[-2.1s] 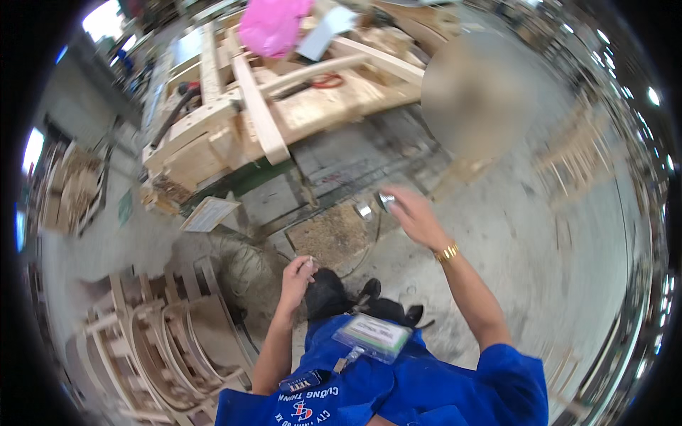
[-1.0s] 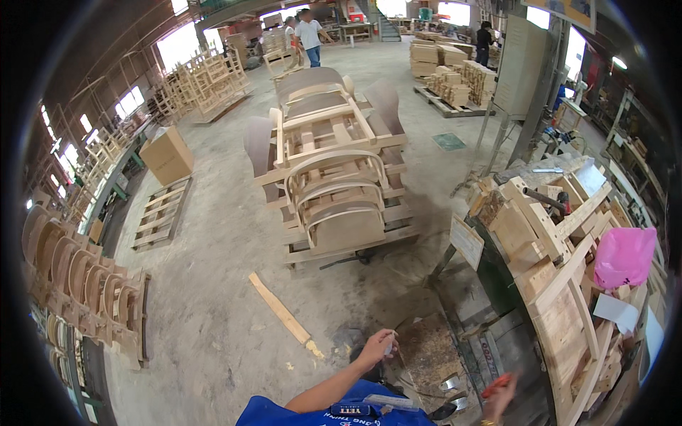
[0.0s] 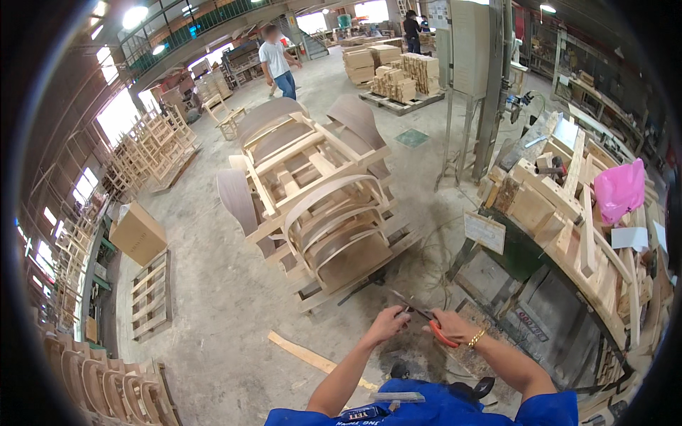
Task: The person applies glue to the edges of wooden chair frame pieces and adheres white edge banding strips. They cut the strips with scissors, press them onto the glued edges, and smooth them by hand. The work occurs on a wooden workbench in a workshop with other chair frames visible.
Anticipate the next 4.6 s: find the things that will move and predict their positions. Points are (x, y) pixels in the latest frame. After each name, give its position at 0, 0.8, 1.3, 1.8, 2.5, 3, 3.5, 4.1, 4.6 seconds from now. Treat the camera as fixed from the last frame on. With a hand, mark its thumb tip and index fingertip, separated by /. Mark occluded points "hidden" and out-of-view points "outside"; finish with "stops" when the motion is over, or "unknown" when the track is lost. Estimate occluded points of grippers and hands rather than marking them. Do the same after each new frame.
orange-handled scissors: (428, 317) (592, 287) (591, 265) stops
small white glue bottle: (402, 313) (543, 250) (583, 202) (641, 250) (653, 263) (640, 225) (617, 233) (597, 253) (596, 250)
pink plastic bag: (619, 191) (619, 191) (619, 191) (619, 191) (619, 191) (622, 157) (555, 133) (571, 134) (571, 134)
left hand: (407, 316)/(408, 315) (534, 256)/(538, 239) (571, 218)/(576, 203) (624, 274)/(629, 263) (595, 183)/(591, 177) (615, 128)/(617, 129) (547, 117)/(549, 116) (584, 238)/(585, 238) (599, 234)/(598, 232)
right hand: (423, 332)/(431, 314) (593, 290)/(598, 283) (589, 288)/(586, 287) (625, 281)/(623, 266) (644, 286)/(644, 283) (635, 248)/(635, 242) (609, 247)/(608, 246) (589, 265)/(590, 269) (609, 234)/(609, 237)

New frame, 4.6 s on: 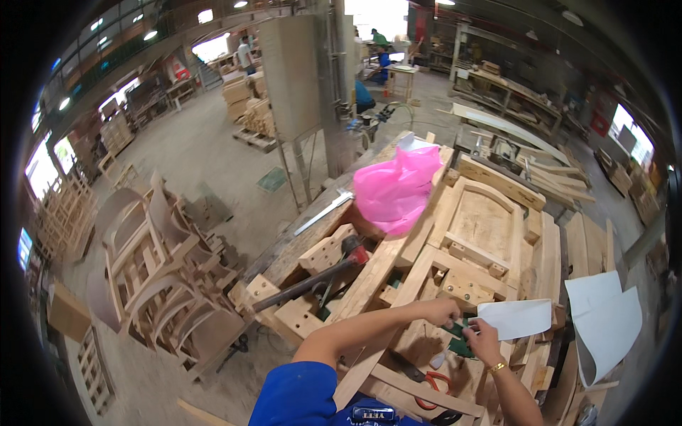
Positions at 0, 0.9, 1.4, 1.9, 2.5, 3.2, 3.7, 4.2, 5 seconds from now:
small white glue bottle: (438, 360) (438, 360) (438, 360) (438, 360) (438, 360) (438, 360) (438, 360) (438, 360) (466, 324)
small green rectangular piece: (458, 329) (495, 322) (548, 274) (475, 233) (452, 226) (429, 220) stops
left hand: (448, 328)/(449, 324) (493, 315)/(492, 312) (477, 275)/(474, 270) (476, 278)/(470, 268) (475, 282)/(473, 270) (477, 281)/(474, 262) (473, 282)/(474, 263) (475, 276)/(468, 266) (475, 278)/(468, 269)
right hand: (465, 330)/(469, 330) (515, 317)/(517, 321) (554, 269)/(553, 269) (481, 230)/(481, 229) (433, 220)/(431, 218) (425, 227)/(428, 220) (423, 228)/(426, 221) (481, 297)/(481, 295) (457, 330)/(462, 329)

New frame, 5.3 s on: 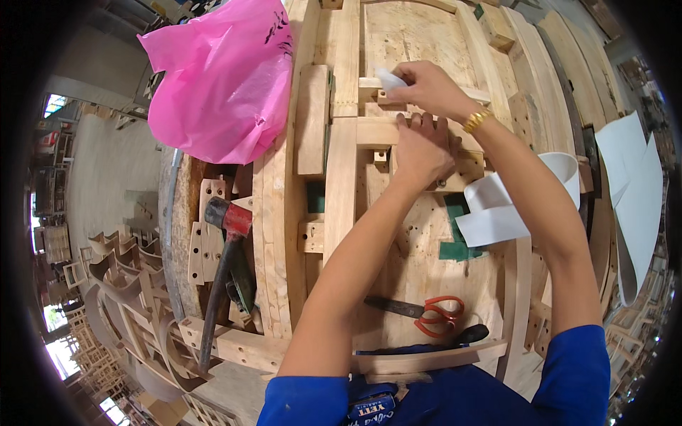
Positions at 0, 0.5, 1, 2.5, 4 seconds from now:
small white glue bottle: (391, 81) (348, 77) (344, 74) (495, 31) (515, 306)
left hand: (457, 137)/(439, 117) (456, 141)/(438, 119) (455, 140)/(437, 121) (450, 135)/(431, 124) (510, 85)/(514, 87)
right hand: (391, 94)/(394, 86) (346, 81)/(356, 78) (343, 77)/(359, 78) (498, 41)/(492, 44) (508, 316)/(508, 300)

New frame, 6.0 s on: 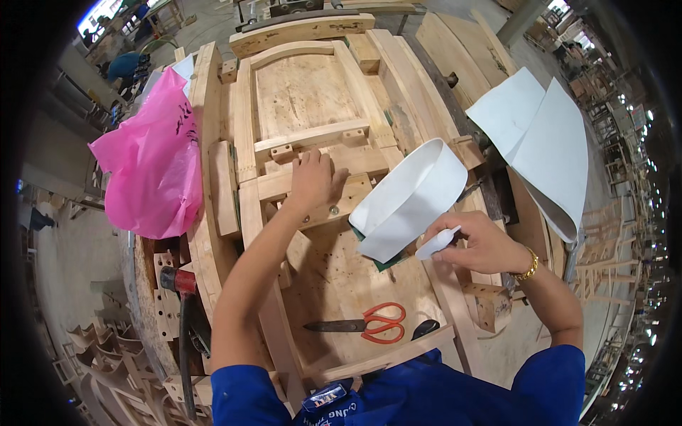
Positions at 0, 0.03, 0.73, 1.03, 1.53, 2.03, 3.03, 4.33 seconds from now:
small white glue bottle: (437, 244) (434, 243) (446, 111) (436, 114) (449, 111) (409, 118) (390, 143) (393, 122)
left hand: (343, 168)/(326, 163) (343, 168)/(326, 163) (345, 165)/(325, 162) (347, 165)/(327, 158) (337, 153)/(333, 148) (387, 112)/(388, 105) (387, 113)/(384, 111) (383, 117)/(374, 108)
right hand: (437, 257)/(432, 240) (435, 256)/(430, 238) (444, 118)/(440, 114) (435, 121)/(428, 115) (448, 118)/(444, 116) (406, 122)/(407, 123) (385, 146)/(385, 151) (389, 124)/(401, 133)

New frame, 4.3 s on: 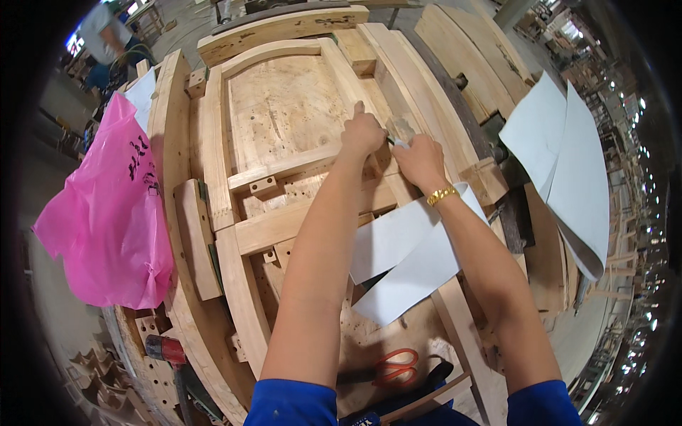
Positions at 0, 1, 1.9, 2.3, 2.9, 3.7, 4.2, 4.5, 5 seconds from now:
small white glue bottle: (401, 144) (445, 94) (342, 337) stops
left hand: (385, 133)/(374, 122) (397, 155)/(389, 131) (328, 200)/(306, 195) (322, 190)/(303, 200) (319, 202)/(311, 198) (312, 194)/(298, 200) (309, 198)/(296, 202) (317, 185)/(307, 201) (321, 187)/(312, 194)
right hand: (396, 146)/(409, 155) (450, 91)/(441, 94) (350, 347)/(353, 336) (319, 250)/(320, 218) (329, 254)/(331, 201) (327, 259)/(324, 211) (322, 256)/(320, 220) (333, 253)/(329, 217) (333, 249)/(331, 211)

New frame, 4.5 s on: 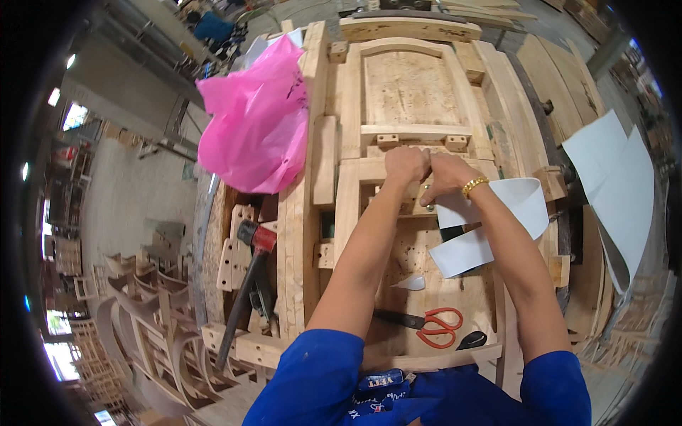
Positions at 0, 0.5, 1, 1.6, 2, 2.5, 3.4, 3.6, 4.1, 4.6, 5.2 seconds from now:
orange-handled scissors: (421, 323) (421, 323) (421, 323) (421, 323) (421, 323) (422, 310) (437, 416) (440, 423) (404, 425) (391, 418) (385, 411)
long white strip: (496, 224) (496, 224) (496, 224) (493, 213) (452, 193) (445, 267) (414, 345) (386, 348) (412, 382) stops
left hand: (426, 151)/(413, 164) (429, 154)/(419, 159) (421, 159)/(418, 155) (453, 253)/(449, 240) (363, 228)/(355, 212) (360, 286)/(353, 271) (334, 360)/(324, 333) (304, 343)/(296, 319) (342, 390)/(339, 373) (337, 392)/(335, 375) (336, 391)/(333, 374)
right hand: (426, 204)/(429, 179) (428, 201)/(432, 175) (426, 203)/(437, 178) (462, 321)/(454, 315) (460, 378)/(457, 370) (434, 338)/(433, 320) outside/(446, 392) outside/(433, 411) outside/(394, 410) outside/(381, 409) (383, 421)/(380, 404)

